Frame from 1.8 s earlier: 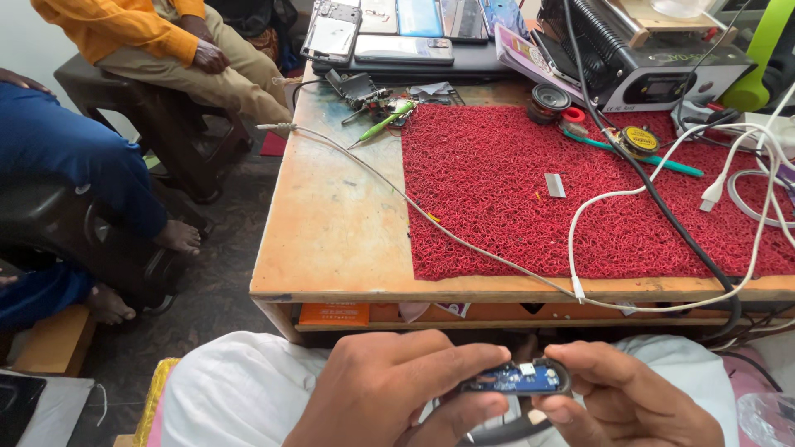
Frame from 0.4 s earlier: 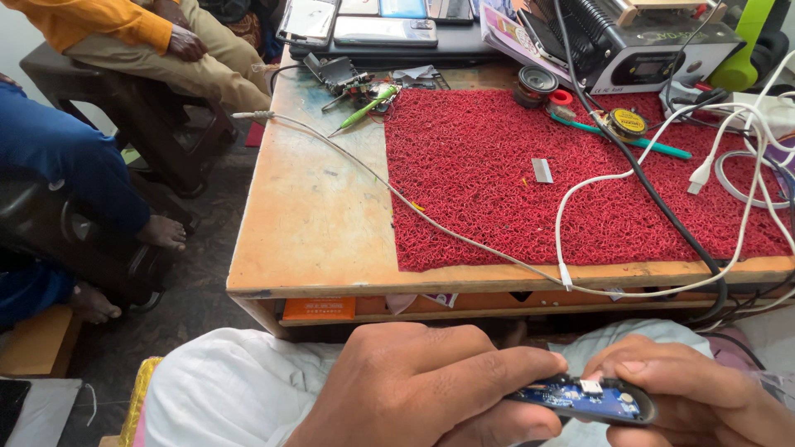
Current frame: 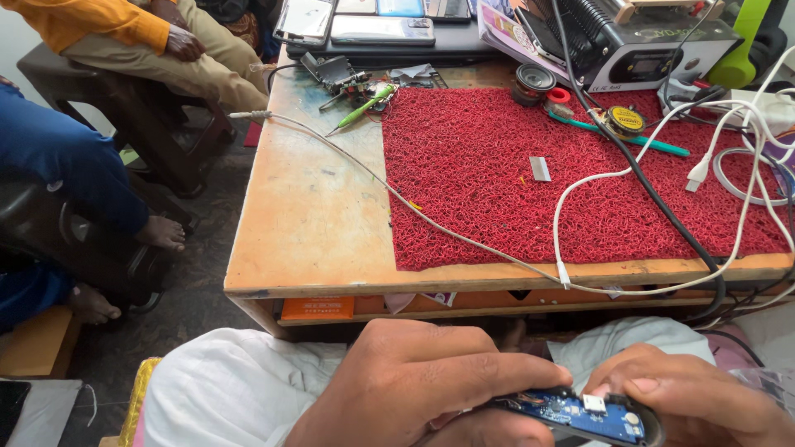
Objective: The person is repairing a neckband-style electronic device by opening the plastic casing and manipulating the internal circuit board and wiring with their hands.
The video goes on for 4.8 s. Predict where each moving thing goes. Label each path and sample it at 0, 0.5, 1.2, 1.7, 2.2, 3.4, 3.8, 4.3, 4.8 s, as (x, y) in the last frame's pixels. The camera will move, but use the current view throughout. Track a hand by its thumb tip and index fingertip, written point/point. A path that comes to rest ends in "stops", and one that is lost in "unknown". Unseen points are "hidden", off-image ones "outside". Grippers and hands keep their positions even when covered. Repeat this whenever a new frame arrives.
black neckband earphone casing: (528, 410) (519, 411) (530, 421) (525, 415) (526, 416) (569, 440) (532, 425) (519, 406) (511, 380)
small blue circuit board: (581, 416) (577, 422) (610, 428) (605, 421) (606, 424) (604, 442) (590, 421) (581, 410) (577, 390)
left hand: outside/(551, 380) outside/(548, 385) outside/(541, 385) outside/(542, 379) outside/(541, 384) outside/(558, 425) (503, 436)/(540, 386) (522, 438)/(533, 371) (506, 412)/(515, 359)
right hand: (673, 435)/(637, 392) (645, 442)/(633, 392) (672, 402)/(642, 384) (683, 428)/(665, 375) (685, 444)/(673, 382) (637, 433)/(630, 401) (637, 396)/(620, 388) (636, 390)/(611, 386) (649, 369)/(608, 372)

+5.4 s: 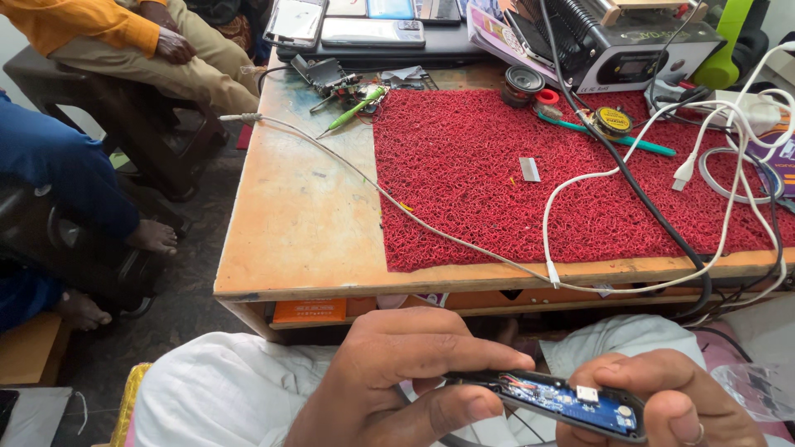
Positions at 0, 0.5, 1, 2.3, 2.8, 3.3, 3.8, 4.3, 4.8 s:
black neckband earphone casing: (503, 387) (554, 445) (552, 446) (521, 442) (511, 438) (513, 342) (565, 369) (558, 390) (546, 385)
small blue circuit board: (571, 402) outside outside (589, 442) (584, 438) (574, 337) (638, 362) (636, 379) (625, 384)
left hand: (498, 420)/(512, 364) outside/(534, 410) outside/(530, 413) outside/(515, 407) outside/(514, 393) (522, 390)/(521, 308) (583, 428)/(572, 328) (570, 445)/(566, 349) (556, 438)/(553, 345)
right hand: (675, 405)/(614, 375) (689, 430)/outside (679, 426)/(655, 441) (715, 442)/(628, 402) (705, 432)/(626, 398) (648, 358)/(616, 298) (738, 402)/(686, 300) (723, 410)/(678, 310) (613, 417)/(668, 322)

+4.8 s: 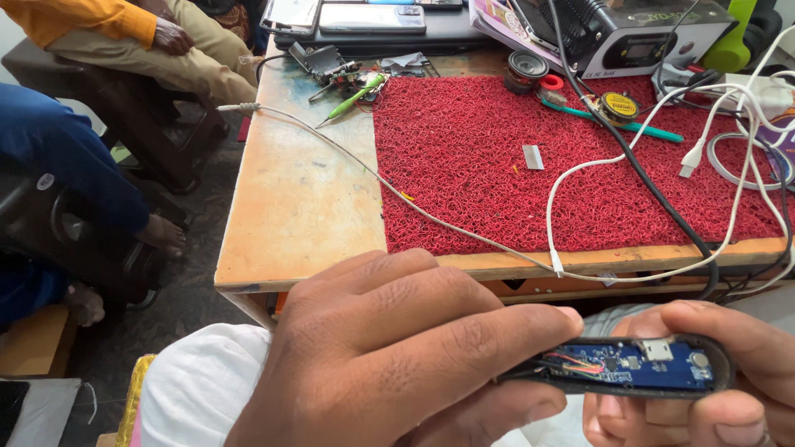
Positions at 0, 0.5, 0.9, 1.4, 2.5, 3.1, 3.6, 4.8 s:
black neckband earphone casing: (553, 366) (550, 355) (546, 353) (602, 403) (521, 334) (515, 313) (502, 276) (449, 253)
small blue circuit board: (634, 364) (634, 362) (631, 361) hidden (581, 318) (572, 299) (540, 247) (460, 212)
left hand: (563, 415)/(559, 321) (565, 404)/(554, 311) (563, 396)/(549, 311) outside/(568, 387) (491, 356)/(514, 308) (480, 316)/(521, 268) (487, 282)/(515, 236) (448, 226)/(458, 196)
right hand: (621, 400)/(677, 303) (673, 378)/(650, 323) (663, 381)/(664, 306) (665, 430)/(692, 338) (652, 322)/(633, 265) (645, 306)/(608, 258) (598, 235)/(599, 206) (525, 157)/(546, 158)

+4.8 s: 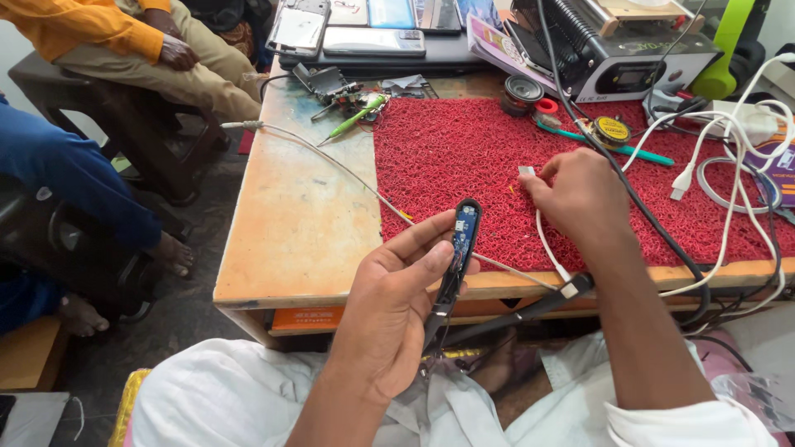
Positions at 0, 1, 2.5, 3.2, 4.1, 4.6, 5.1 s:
black neckband earphone casing: (452, 276) (471, 277) (485, 272) (484, 272) (472, 281) stops
small blue circuit board: (463, 236) (476, 243) (496, 247) (505, 259) (485, 251) (488, 267) (507, 290)
small silver metal blade: (527, 175) (528, 186) (525, 226) (531, 231) (505, 218) (526, 221) (526, 221)
left hand: (451, 250)/(461, 219) (463, 263)/(453, 225) (481, 267)/(483, 238) (480, 267)/(492, 243) (469, 268)/(480, 239) (472, 268)/(480, 236) (465, 263)/(469, 230)
right hand: (524, 179)/(545, 181) (533, 194)/(530, 187) (535, 229)/(523, 209) (541, 238)/(533, 215) (516, 224)/(509, 202) (508, 250)/(504, 230) (534, 299)/(528, 267)

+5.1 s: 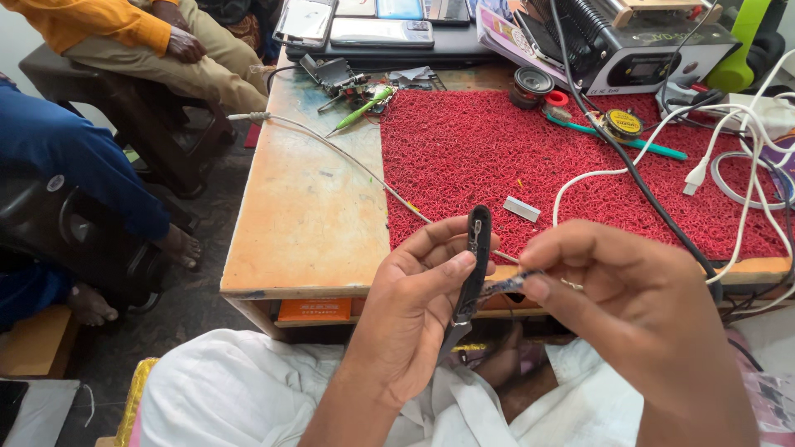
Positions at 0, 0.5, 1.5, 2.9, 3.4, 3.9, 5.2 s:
black neckband earphone casing: (473, 273) (479, 268) (471, 290) (457, 277) (450, 271) stops
small blue circuit board: (512, 283) (564, 300) (559, 346) (534, 319) (528, 312) (523, 307) (535, 326)
left hand: (470, 256)/(474, 223) (486, 278)/(471, 194) (487, 316)/(453, 189) (460, 290)/(432, 186) (456, 280)/(417, 174) (451, 274)/(469, 216) (445, 277)/(459, 223)
right hand: (539, 292)/(533, 260) (602, 308)/(599, 279) (589, 364)/(622, 374) (572, 328)/(583, 308) (566, 314)/(563, 272) (568, 314)/(561, 270) (590, 339)/(576, 307)

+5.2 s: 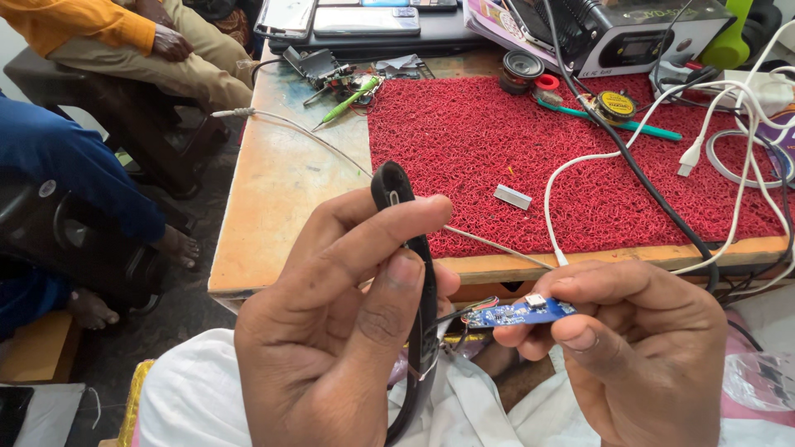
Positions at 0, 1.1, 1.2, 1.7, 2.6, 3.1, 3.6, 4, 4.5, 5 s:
black neckband earphone casing: (419, 255) (439, 294) (443, 300) (437, 287) (436, 291) (436, 289) (435, 288) (435, 289) (463, 328) (454, 328)
small blue circuit board: (522, 312) (552, 363) (557, 366) (552, 360) (555, 369) (557, 371) (558, 372) (555, 370) (565, 381) (558, 375)
left hand: (418, 265)/(431, 208) (503, 360)/(495, 246) (516, 377)/(487, 244) (534, 377)/(468, 215) (529, 389)/(468, 226) (528, 395)/(467, 228) (523, 387)/(466, 225) (525, 389)/(472, 225) (522, 395)/(532, 272) (519, 393)/(511, 251)
right hand: (577, 323)/(564, 291) (599, 377)/(599, 332) (605, 382)/(603, 338) (623, 371)/(607, 332) (617, 380)/(604, 335) (635, 382)/(608, 338) (633, 393)/(612, 343) (618, 387)/(610, 342) (605, 386)/(619, 375) (613, 403)/(617, 376)

